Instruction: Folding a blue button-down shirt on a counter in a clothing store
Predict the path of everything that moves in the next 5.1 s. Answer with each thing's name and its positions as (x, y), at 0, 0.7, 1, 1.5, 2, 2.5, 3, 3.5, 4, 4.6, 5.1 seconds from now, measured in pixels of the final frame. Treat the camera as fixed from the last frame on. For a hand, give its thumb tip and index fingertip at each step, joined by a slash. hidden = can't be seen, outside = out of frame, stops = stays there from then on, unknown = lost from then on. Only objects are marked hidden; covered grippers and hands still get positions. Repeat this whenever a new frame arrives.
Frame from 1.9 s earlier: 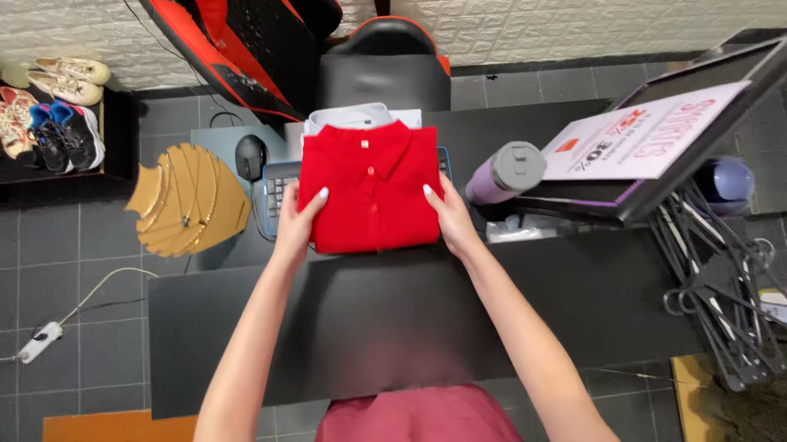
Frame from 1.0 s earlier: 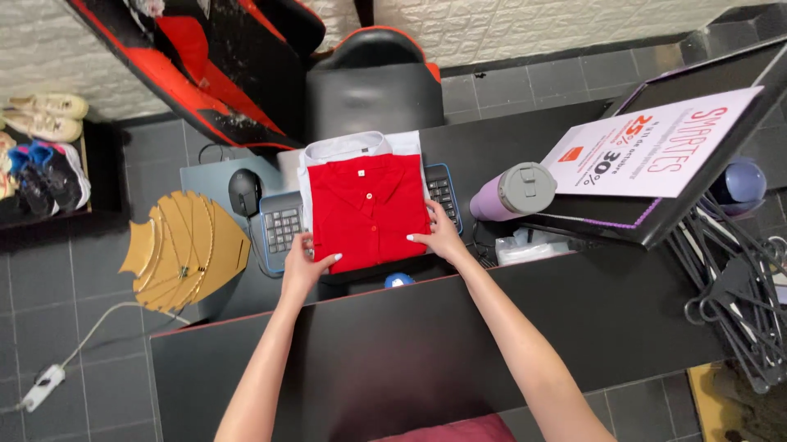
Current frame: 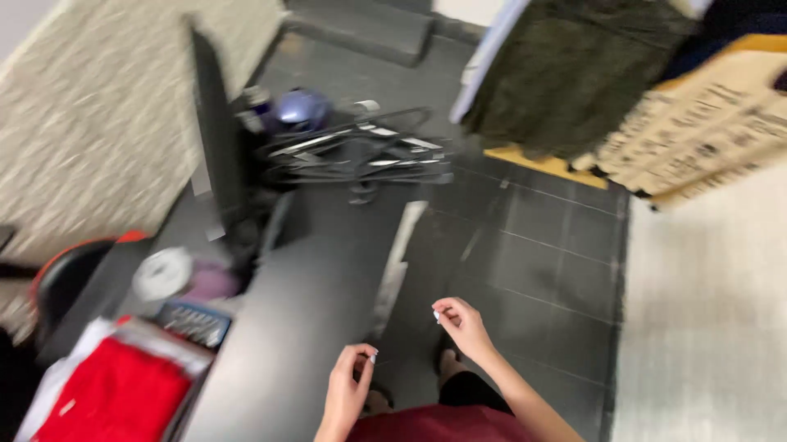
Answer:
blue button-down shirt: hidden outside outside outside outside outside outside outside outside (562, 64) (607, 183)
black plastic hanger: hidden hidden hidden hidden hidden outside outside outside outside (609, 5) (669, 142)
left hand: (370, 359)/(375, 355) (459, 277)/(460, 273) (474, 212)/(475, 210) (577, 9)/(580, 5) outside outside outside outside outside (606, 77)/(599, 81) (684, 200)/(676, 203)
right hand: (439, 315)/(433, 310) (593, 259)/(588, 253) (638, 171)/(633, 169) outside outside outside outside outside outside outside (598, 103)/(589, 102)

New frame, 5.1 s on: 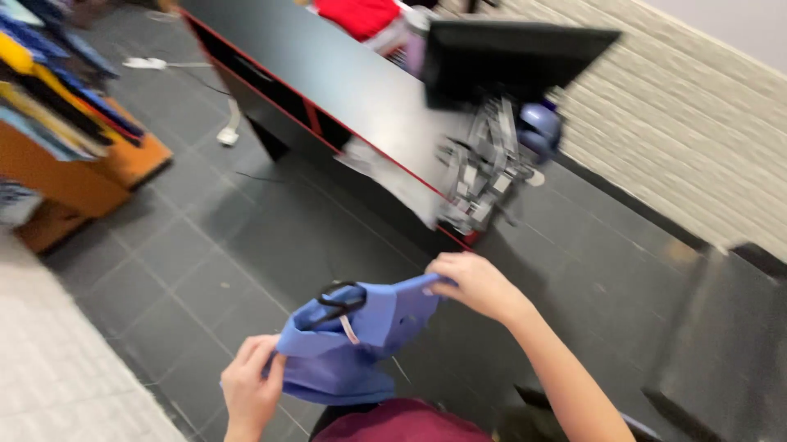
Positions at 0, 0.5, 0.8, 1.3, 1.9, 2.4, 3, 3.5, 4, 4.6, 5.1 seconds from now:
blue button-down shirt: (350, 338) (272, 260) (250, 204) (248, 110) (249, 36) (294, 29) (305, 56) (302, 52) (300, 52) (299, 52) (299, 44)
black plastic hanger: (341, 306) (242, 247) (245, 171) (252, 65) outside outside (338, 11) stops
left hand: (282, 349)/(284, 341) (169, 278)/(171, 271) (111, 216)/(111, 207) (120, 79)/(128, 85) outside outside outside (323, 32)/(327, 29) (321, 13)/(318, 13) (313, 8)/(313, 8) (308, 20)/(309, 17)
right hand: (426, 291)/(431, 284) (337, 219)/(341, 218) (341, 163)/(338, 162) (331, 72)/(326, 71) (317, 23)/(317, 31) (362, 15)/(370, 14) (369, 45)/(377, 43) (327, 2)/outside (323, 11)/(322, 8) (327, 13)/(329, 14) outside

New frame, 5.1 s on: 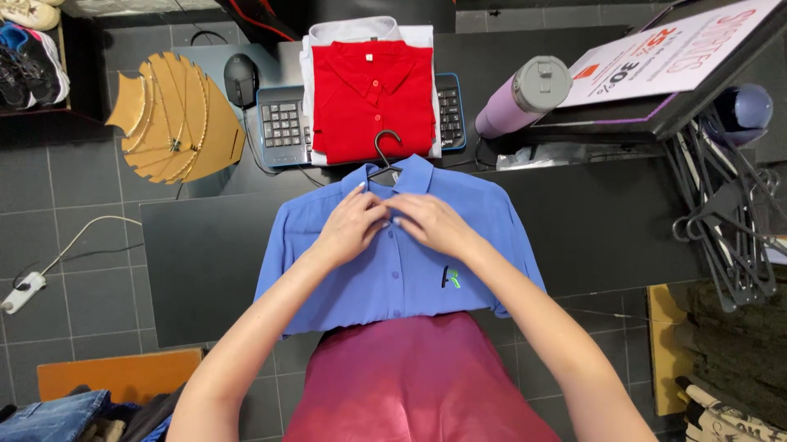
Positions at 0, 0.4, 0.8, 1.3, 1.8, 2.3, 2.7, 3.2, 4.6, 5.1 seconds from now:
black plastic hanger: (387, 171) (387, 171) (387, 171) (387, 171) (387, 171) (387, 171) (376, 167) (381, 197) outside outside
left hand: (386, 223)/(385, 217) (383, 231)/(383, 219) (386, 233)/(377, 226) (379, 232)/(382, 226) (386, 232)/(378, 230) (343, 222)/(334, 211) (326, 214)/(323, 198) (299, 209)/(305, 199) (338, 190)/(324, 178) unknown
right hand: (397, 220)/(385, 205) (398, 232)/(392, 228) (396, 230)/(395, 229) (396, 232)/(398, 229) (393, 231)/(397, 229) (419, 232)/(429, 229) (366, 190)/(358, 182) (403, 183)/(403, 176) outside (751, 234)/(775, 208)

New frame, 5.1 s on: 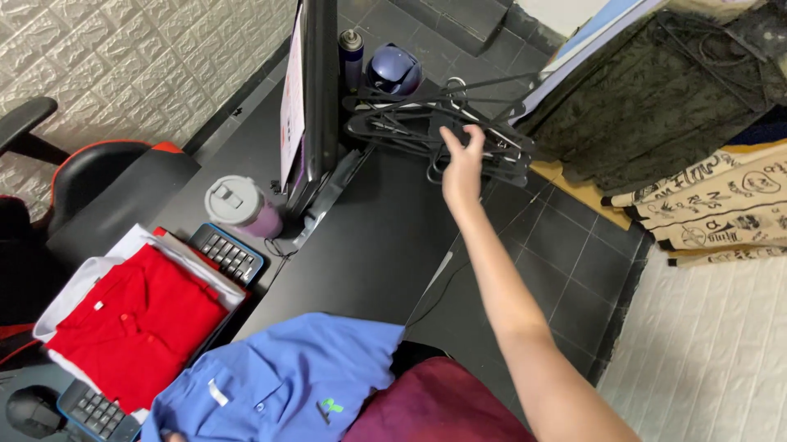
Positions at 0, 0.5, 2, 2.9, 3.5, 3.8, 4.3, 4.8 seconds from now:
blue button-down shirt: hidden hidden (251, 433) (253, 429) (264, 421) (262, 422) stops
black plastic hanger: (453, 123) (443, 122) (400, 183) stops
right hand: (453, 153)/(443, 129) (434, 158)/(431, 137) (259, 328)/(244, 321) (229, 395)/(225, 396) (250, 398)/(245, 393) (241, 396)/(233, 395) (242, 391)/(235, 393) (236, 396)/(229, 399)

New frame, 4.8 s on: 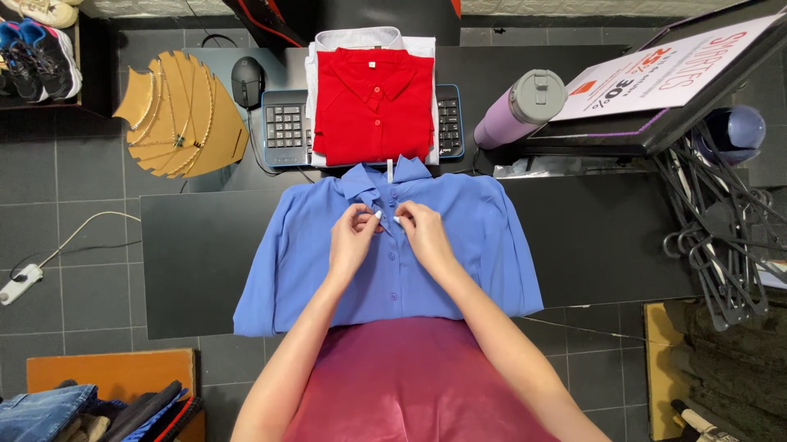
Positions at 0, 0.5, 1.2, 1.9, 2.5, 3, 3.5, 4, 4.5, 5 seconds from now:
left hand: (379, 217)/(375, 213) (389, 224)/(382, 210) (383, 223)/(381, 213) (375, 225)/(378, 214) (375, 232)/(382, 229) (378, 215)/(378, 196) (370, 191)/(371, 180) (379, 187)/(379, 179) (385, 200)/(385, 191) (385, 204)/(385, 196)
right hand: (399, 220)/(395, 217) (395, 217)/(388, 210) (392, 218)/(374, 199) (388, 222)/(394, 219) (389, 222)/(378, 218) (411, 190)/(392, 182) (395, 190)/(388, 174) (391, 179)/(391, 170) (395, 200)/(394, 194) (395, 212)/(391, 200)

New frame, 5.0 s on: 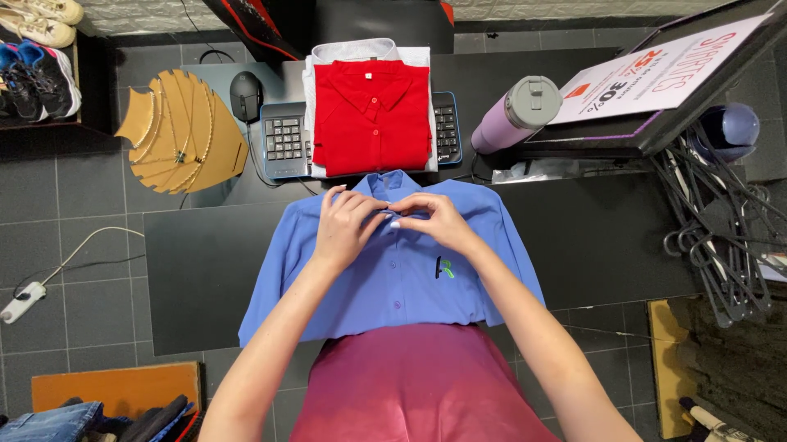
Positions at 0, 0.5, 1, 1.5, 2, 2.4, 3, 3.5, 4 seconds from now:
blue button-down shirt: (393, 263) (394, 263) (394, 263) (395, 264) (394, 264) (393, 264) (389, 265) (390, 268) (391, 306)
left hand: (386, 214)/(385, 207) (385, 218)/(386, 211) (384, 219)/(387, 210) (379, 207)/(387, 197) (379, 207)/(385, 201) (385, 215)/(386, 203) (334, 202)/(329, 188) (298, 200)/(301, 194) (285, 224)/(297, 218)
right hand: (395, 222)/(391, 210) (396, 213)/(394, 208) (397, 210)/(394, 206) (398, 218)/(388, 210) (399, 217)/(385, 216) (400, 220)/(387, 218) (422, 193)/(427, 180) (467, 191)/(460, 185) (487, 261)/(483, 257)

